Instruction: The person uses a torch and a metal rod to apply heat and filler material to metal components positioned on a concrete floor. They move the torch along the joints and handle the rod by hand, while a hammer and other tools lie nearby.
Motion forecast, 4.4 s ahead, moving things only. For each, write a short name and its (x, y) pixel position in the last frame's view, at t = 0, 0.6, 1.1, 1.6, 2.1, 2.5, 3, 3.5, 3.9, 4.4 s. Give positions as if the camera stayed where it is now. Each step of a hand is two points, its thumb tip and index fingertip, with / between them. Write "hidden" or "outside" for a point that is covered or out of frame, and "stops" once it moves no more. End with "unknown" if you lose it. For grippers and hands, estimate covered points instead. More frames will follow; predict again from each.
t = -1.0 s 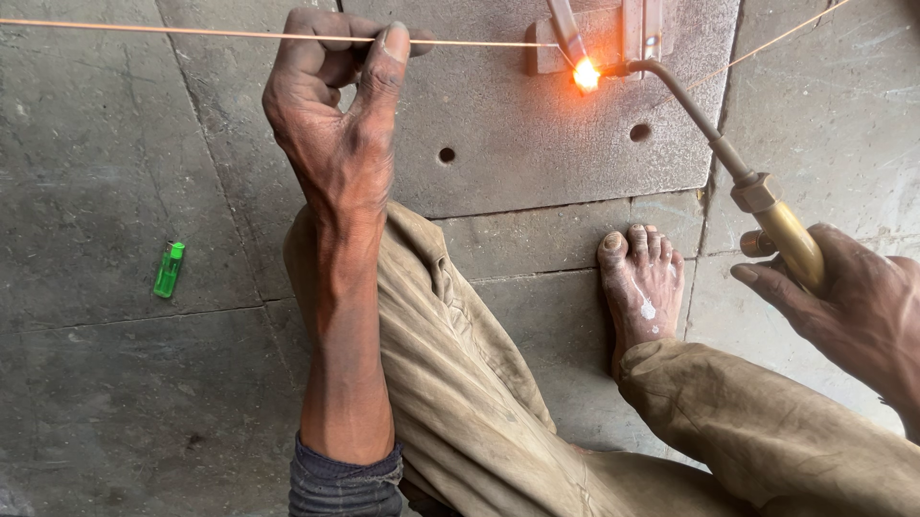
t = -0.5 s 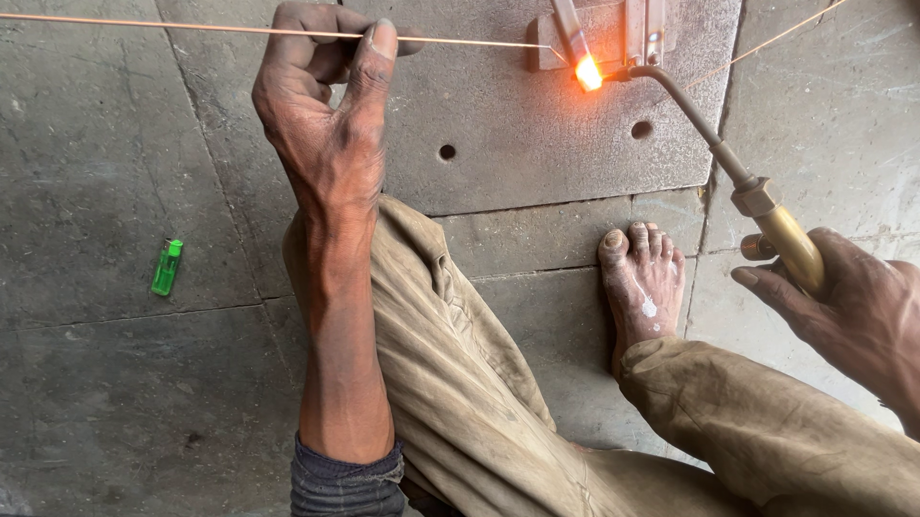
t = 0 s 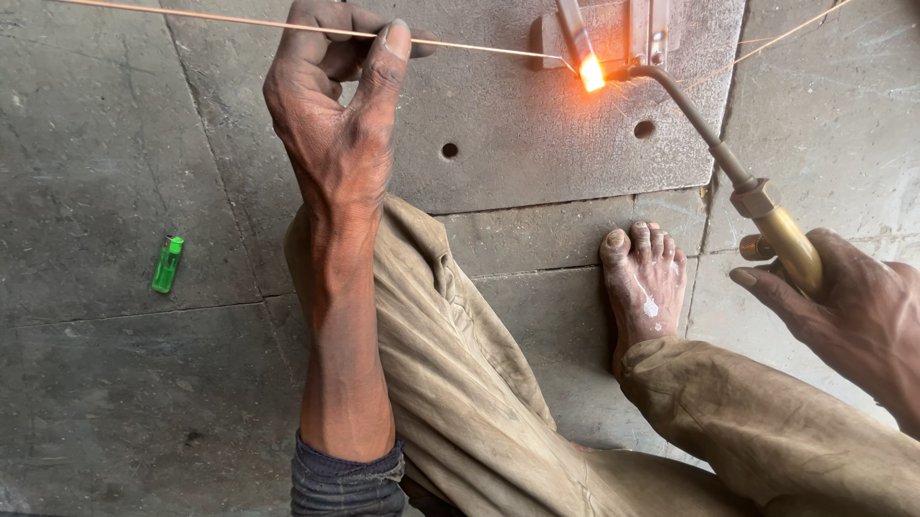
brass-handled gas welding torch: (742, 181) (737, 182) (735, 184) (733, 186) (735, 183) (724, 179) (723, 176) (737, 180) stops
thin copper filler rod: (299, 27) (319, 27) (322, 27) (320, 26) (310, 21) (294, 24) (292, 24) stops
left hand: (400, 38)/(393, 44) (411, 40)/(405, 38) (412, 39)/(404, 34) (412, 40)/(404, 28) (399, 39)/(396, 32) (392, 32)/(391, 40) (388, 32)/(386, 30) (380, 28)/(376, 19) stops
right hand: (745, 287)/(771, 265) (738, 286)/(764, 261) (734, 288)/(758, 263) (731, 290)/(760, 266) (731, 293)/(752, 257) (728, 283)/(766, 268) (725, 281)/(761, 262) (734, 287)/(760, 261) (735, 282)/(753, 256) (742, 292)/(770, 270)

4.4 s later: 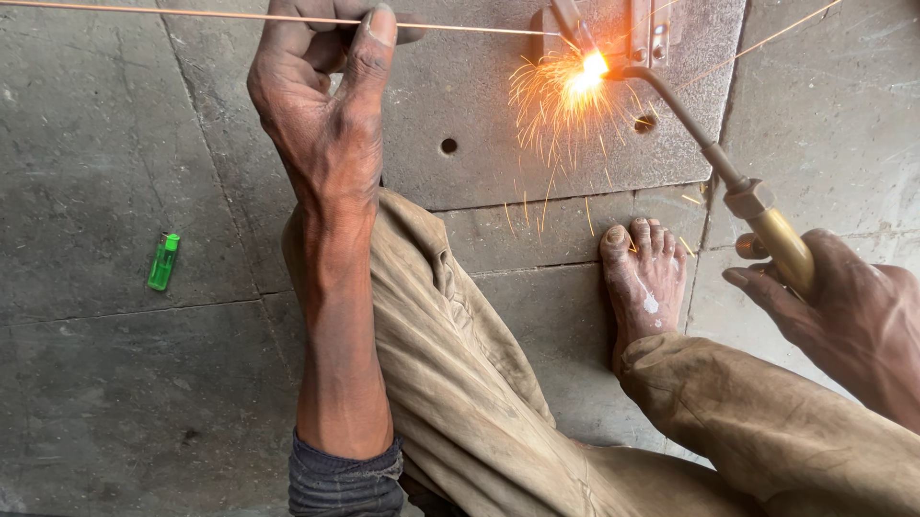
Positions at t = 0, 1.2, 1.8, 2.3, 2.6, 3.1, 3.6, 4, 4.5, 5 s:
brass-handled gas welding torch: (737, 184) (816, 171) (769, 149) (731, 163) (665, 168) (638, 168) (638, 166) (641, 164) stops
thin copper filler rod: (287, 19) (192, 135) (208, 118) (161, 140) (184, 133) (163, 124) stops
small angled steel workpiece: (576, 32) (566, 85) (520, 105) (487, 151) stops
left hand: (379, 27)/(378, 20) (329, 94)/(326, 100) (358, 109)/(349, 116) (273, 122)/(260, 123) (267, 117)/(256, 119) (279, 110)/(272, 115) stops
right hand: (744, 290)/(772, 269) (790, 279)/(801, 253) (751, 258)/(770, 238) (733, 271)/(752, 256) (676, 270)/(694, 234) (653, 267)/(671, 239) (658, 269)/(675, 236) stops

